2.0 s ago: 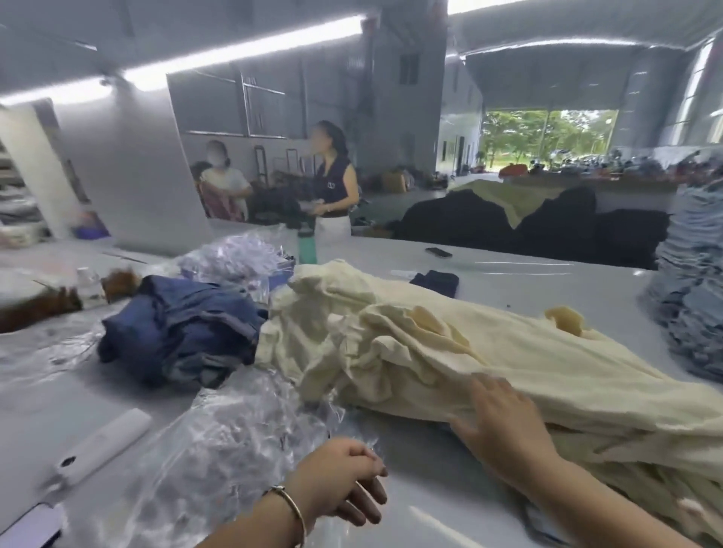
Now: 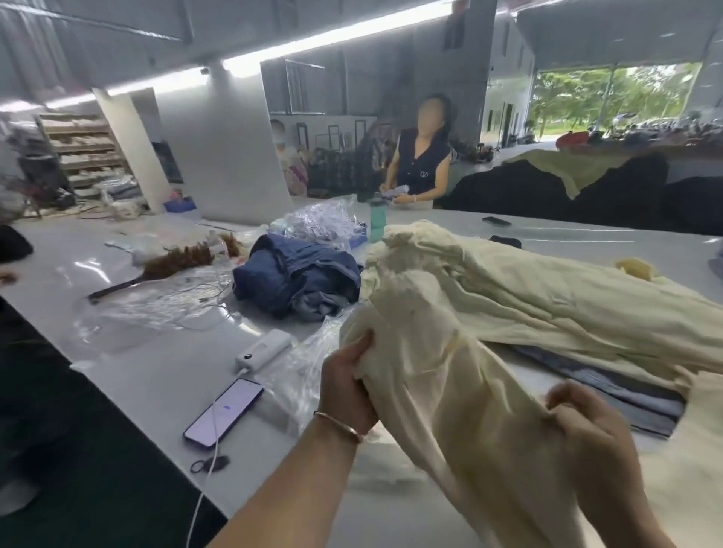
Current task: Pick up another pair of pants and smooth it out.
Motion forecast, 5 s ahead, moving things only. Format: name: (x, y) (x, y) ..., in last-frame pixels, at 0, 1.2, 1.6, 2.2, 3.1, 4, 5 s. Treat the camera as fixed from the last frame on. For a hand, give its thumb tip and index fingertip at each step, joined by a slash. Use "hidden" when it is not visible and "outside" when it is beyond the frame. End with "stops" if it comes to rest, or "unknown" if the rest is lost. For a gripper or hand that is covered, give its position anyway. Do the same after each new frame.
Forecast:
cream pants: (474, 418) hidden hidden hidden (465, 445) (494, 403) (452, 415)

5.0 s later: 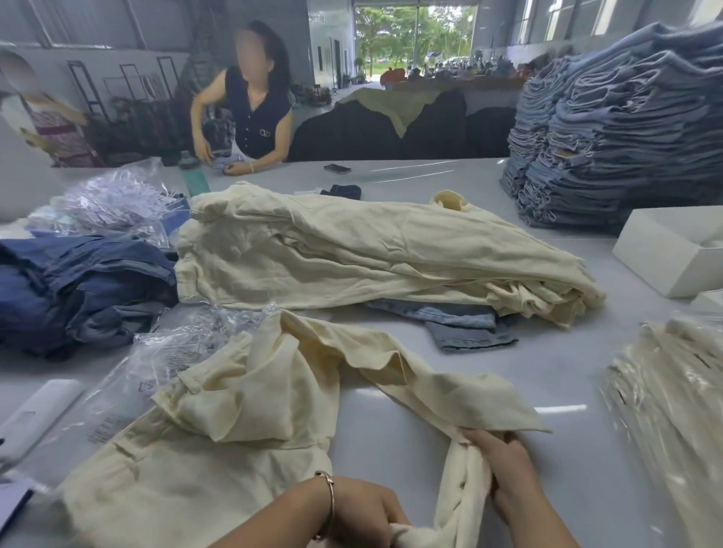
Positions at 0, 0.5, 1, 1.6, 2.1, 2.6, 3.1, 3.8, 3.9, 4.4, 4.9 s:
cream pants: (294, 424) (385, 447) (405, 472) (393, 460) (439, 443) (541, 443) (563, 445) (500, 420) (490, 426) (469, 433) (447, 422)
left hand: (374, 528)/(386, 542) (414, 470)/(393, 477) (457, 492)/(431, 515) outside (408, 440)/(389, 414) (508, 401)/(496, 371) (472, 434)/(471, 414) (403, 342)/(396, 336) (371, 361)/(375, 354) (365, 362)/(345, 370) (364, 350)/(347, 334)
right hand: (463, 432)/(475, 421) (676, 413)/(721, 401) (636, 502)/(652, 508) outside outside outside outside outside outside outside outside/(721, 497)

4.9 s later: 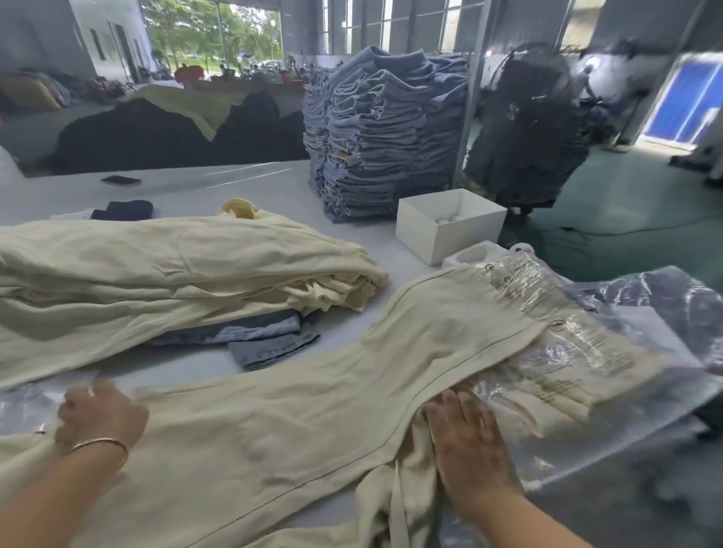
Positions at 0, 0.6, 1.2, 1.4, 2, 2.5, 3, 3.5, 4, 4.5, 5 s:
cream pants: (226, 458) (225, 483) (299, 480) (313, 495) (369, 500) (413, 501) (369, 488) (377, 493) (351, 483) (189, 529) outside
left hand: (131, 408)/(104, 395) (441, 529)/(406, 443) (336, 534)/(332, 532) (310, 536)/(305, 544) (468, 495)/(444, 513) (549, 475)/(519, 433) (396, 522)/(380, 459) outside outside outside outside
right hand: (447, 440)/(443, 424) (493, 346)/(497, 351) (589, 316)/(575, 296) (597, 306)/(576, 272) (603, 350)/(560, 334) (665, 315)/(716, 323) (639, 339)/(641, 344) (567, 324)/(574, 331) (390, 531)/(366, 487) outside/(139, 506) outside

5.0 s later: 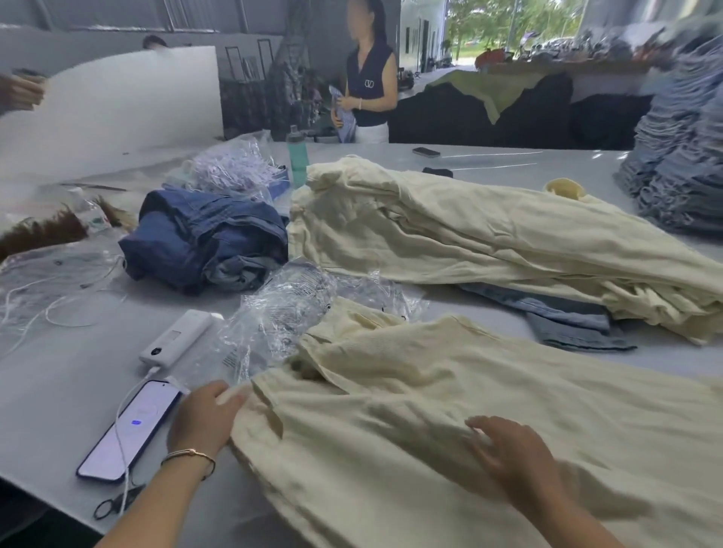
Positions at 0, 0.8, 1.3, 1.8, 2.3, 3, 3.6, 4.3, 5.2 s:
cream pants: (497, 441) (454, 398) (439, 382) (460, 384) (483, 427) (450, 417) (456, 430) (470, 397) (449, 352)
left hand: (244, 390)/(226, 413) (329, 312)/(307, 297) (277, 250)/(273, 255) (383, 373)/(388, 351) (426, 503)/(439, 481) (255, 435)/(258, 416) (217, 433)/(220, 425) (229, 394)/(242, 393) (300, 288)/(295, 288)
right hand: (461, 438)/(462, 430) (483, 362)/(491, 328) (552, 351)/(544, 350) (481, 369)/(482, 373) (487, 401)/(491, 402) (447, 445)/(444, 430) outside/(387, 539) (425, 418)/(453, 423) (488, 317)/(485, 311)

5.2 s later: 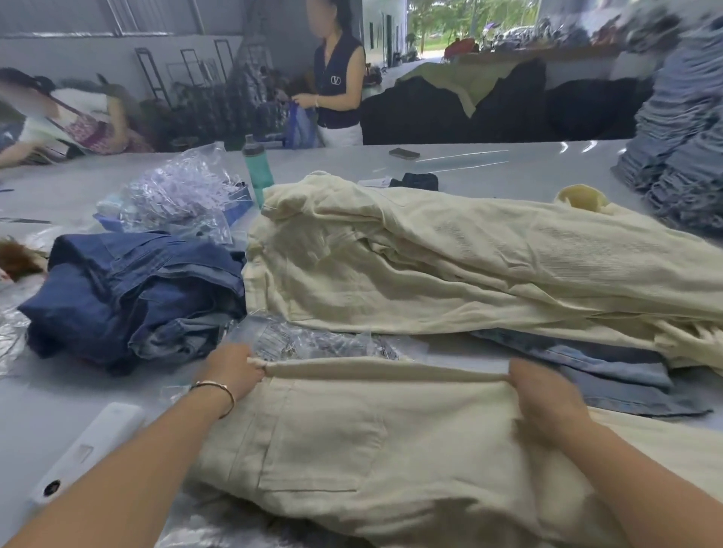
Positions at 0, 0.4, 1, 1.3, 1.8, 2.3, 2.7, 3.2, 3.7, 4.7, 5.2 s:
cream pants: (474, 452) (475, 451) (548, 505) (628, 543) outside outside outside outside outside outside hidden
left hand: (261, 366)/(251, 370) (292, 379)/(279, 358) (547, 513)/(555, 450) outside outside outside outside outside (680, 539)/(654, 502) outside unknown
right hand: (518, 388)/(512, 377) (504, 391)/(518, 395) (692, 533)/(666, 480) outside outside unknown

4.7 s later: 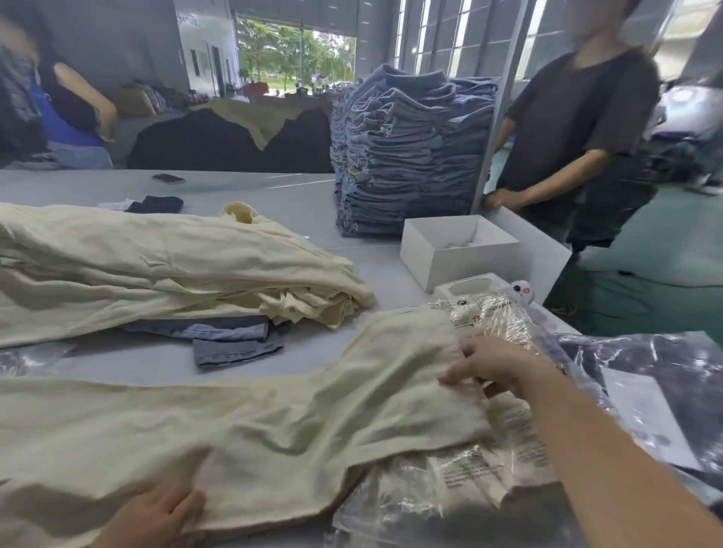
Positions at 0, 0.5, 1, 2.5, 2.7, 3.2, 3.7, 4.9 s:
cream pants: (220, 446) hidden hidden (200, 477) (207, 481) (126, 513) (41, 493) (45, 497)

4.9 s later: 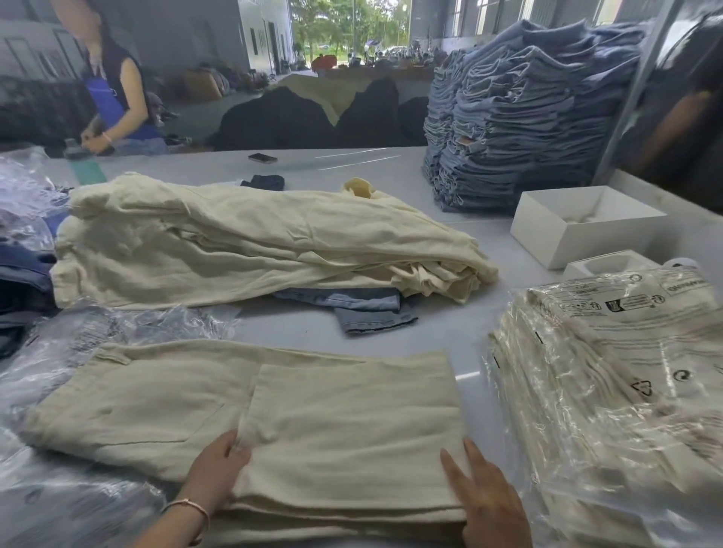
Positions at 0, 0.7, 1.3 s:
cream pants: (277, 429) (299, 440) (344, 432)
left hand: (253, 451)/(253, 440) (234, 458)/(226, 441) (117, 437)/(65, 427)
right hand: (473, 515)/(448, 487) (458, 442)/(462, 440) outside/(330, 488)

